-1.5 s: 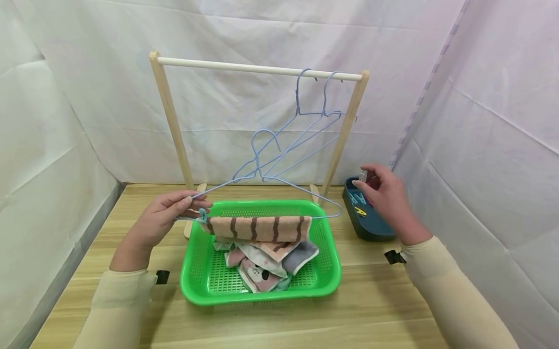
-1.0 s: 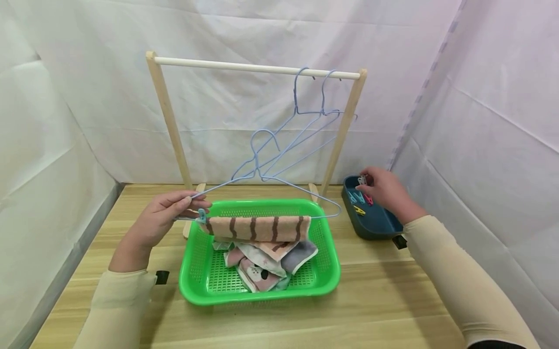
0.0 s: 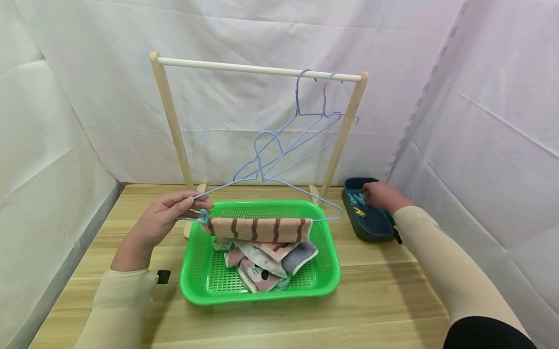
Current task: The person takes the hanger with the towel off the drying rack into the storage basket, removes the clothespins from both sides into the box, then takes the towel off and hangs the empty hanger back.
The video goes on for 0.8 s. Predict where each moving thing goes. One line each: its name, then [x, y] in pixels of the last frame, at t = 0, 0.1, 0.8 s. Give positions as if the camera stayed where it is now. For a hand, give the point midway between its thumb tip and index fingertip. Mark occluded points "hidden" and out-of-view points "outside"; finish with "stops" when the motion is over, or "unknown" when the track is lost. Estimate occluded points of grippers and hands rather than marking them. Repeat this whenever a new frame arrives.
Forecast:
right hand: [365, 197] [366, 200] [368, 210]

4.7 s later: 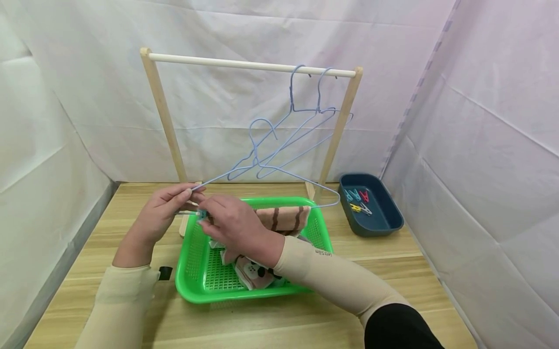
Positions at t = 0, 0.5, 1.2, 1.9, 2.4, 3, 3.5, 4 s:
peach towel with brown stripes: [270, 220] [270, 217] [269, 217] [273, 214] [280, 214] [234, 222] [244, 220] [252, 220]
light blue clothespin: [203, 213] [202, 214] [205, 211] [209, 207] [221, 202] [237, 200] [254, 198] [275, 192]
right hand: [199, 217] [199, 217] [201, 217] [206, 211] [219, 207] [236, 203] [252, 200] [273, 193]

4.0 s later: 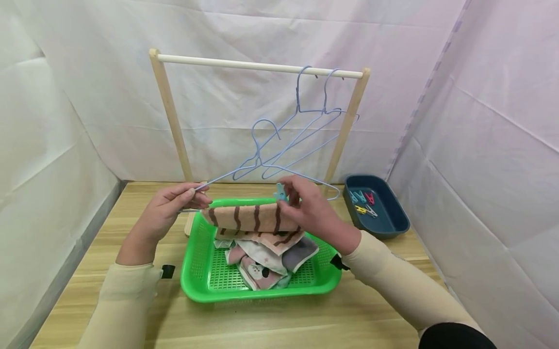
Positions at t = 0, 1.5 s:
light blue clothespin: [280, 193] [367, 184]
right hand: [278, 194] [367, 183]

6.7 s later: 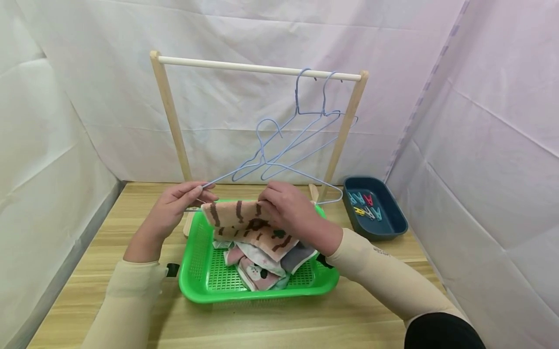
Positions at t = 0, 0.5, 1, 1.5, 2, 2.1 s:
peach towel with brown stripes: [255, 223] [255, 224] [255, 220] [257, 215] [264, 207] [265, 206]
right hand: [259, 204] [260, 198] [262, 186] [264, 177] [266, 166] [266, 164]

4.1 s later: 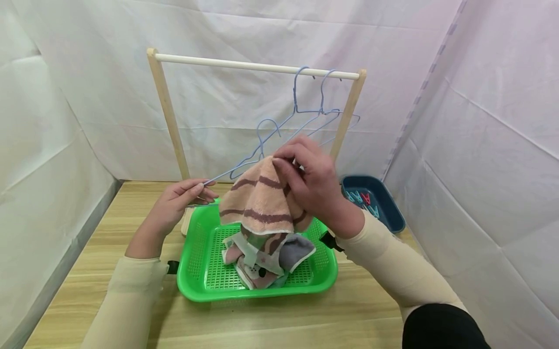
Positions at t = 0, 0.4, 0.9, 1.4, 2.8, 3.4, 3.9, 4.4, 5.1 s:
light blue wire hanger: hidden [262, 161] [260, 160] [261, 160] [220, 141] [175, 114] [202, 103] [219, 99] [236, 110]
peach towel with brown stripes: hidden [250, 222] [236, 244] [237, 260] stops

